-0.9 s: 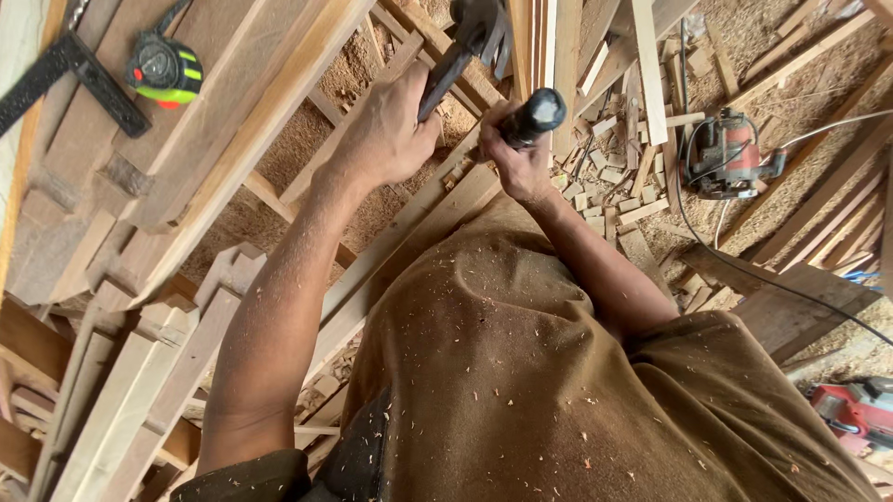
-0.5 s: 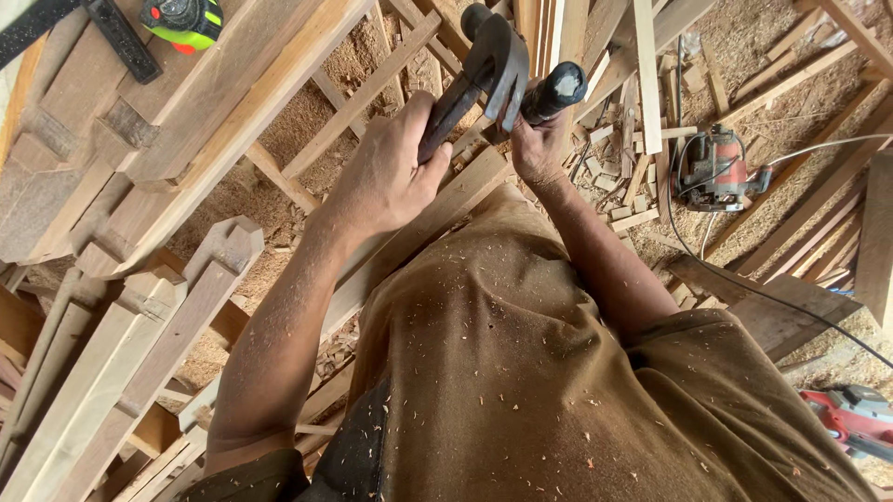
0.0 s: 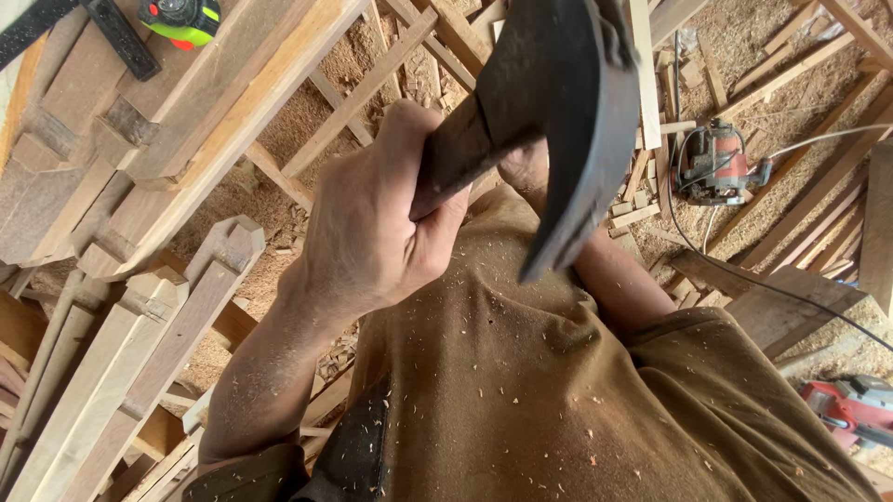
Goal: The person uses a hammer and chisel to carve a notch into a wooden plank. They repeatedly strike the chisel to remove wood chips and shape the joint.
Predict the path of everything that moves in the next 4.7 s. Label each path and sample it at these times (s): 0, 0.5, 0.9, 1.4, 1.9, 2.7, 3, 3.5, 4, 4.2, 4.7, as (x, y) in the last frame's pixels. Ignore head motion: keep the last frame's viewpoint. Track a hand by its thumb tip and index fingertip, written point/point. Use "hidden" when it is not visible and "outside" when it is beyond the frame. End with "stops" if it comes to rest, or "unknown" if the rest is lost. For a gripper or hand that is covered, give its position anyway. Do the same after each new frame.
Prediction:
claw hammer: (481, 132) (450, 133) (452, 136) (518, 96) (522, 85) (519, 129) (548, 96) (554, 112) (522, 134) (515, 135) (574, 159)
black-handled chisel: (558, 92) (586, 84) (569, 89) (567, 98) (618, 57) (539, 101) (560, 108) (595, 119) (608, 109) (613, 106) (562, 113)
left hand: (467, 170)/(450, 162) (432, 169)/(423, 153) (441, 170)/(431, 154) (491, 139)/(473, 125) (488, 116)/(491, 76) (523, 105)/(522, 90) (518, 125)/(518, 79) (521, 132)/(526, 101) (492, 163)/(486, 138) (488, 169)/(479, 145) (530, 179)/(521, 156)
right hand: (515, 110)/(507, 103) (578, 62)/(577, 65) (539, 93)/(540, 89) (522, 94)/(520, 89) (541, 75)/(532, 70) (531, 110)/(525, 96) (553, 81)/(537, 91) (548, 111)/(542, 103) (550, 100)/(546, 100) (557, 102)/(544, 108) (523, 104)/(522, 99)

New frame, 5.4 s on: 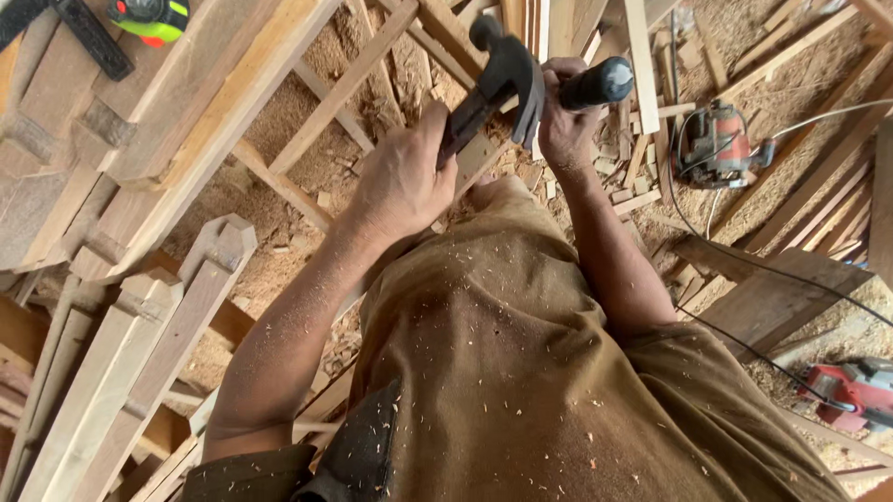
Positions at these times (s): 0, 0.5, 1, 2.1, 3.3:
claw hammer: (472, 112) (429, 158) (393, 225) (366, 241) (303, 215)
black-handled chisel: (575, 92) (522, 124) (522, 182) (532, 124) (471, 90)
long notched wooden plank: (363, 282) (363, 282) (363, 282) (256, 228) (24, 295)
left hand: (450, 148)/(442, 130) (431, 187)/(422, 171) (399, 241)/(386, 237) (390, 265)/(356, 246) (334, 230)/(295, 223)
right hand: (545, 66)/(542, 67) (505, 131)/(497, 109) (517, 177)/(499, 147) (495, 114)/(504, 112) (459, 103)/(473, 100)

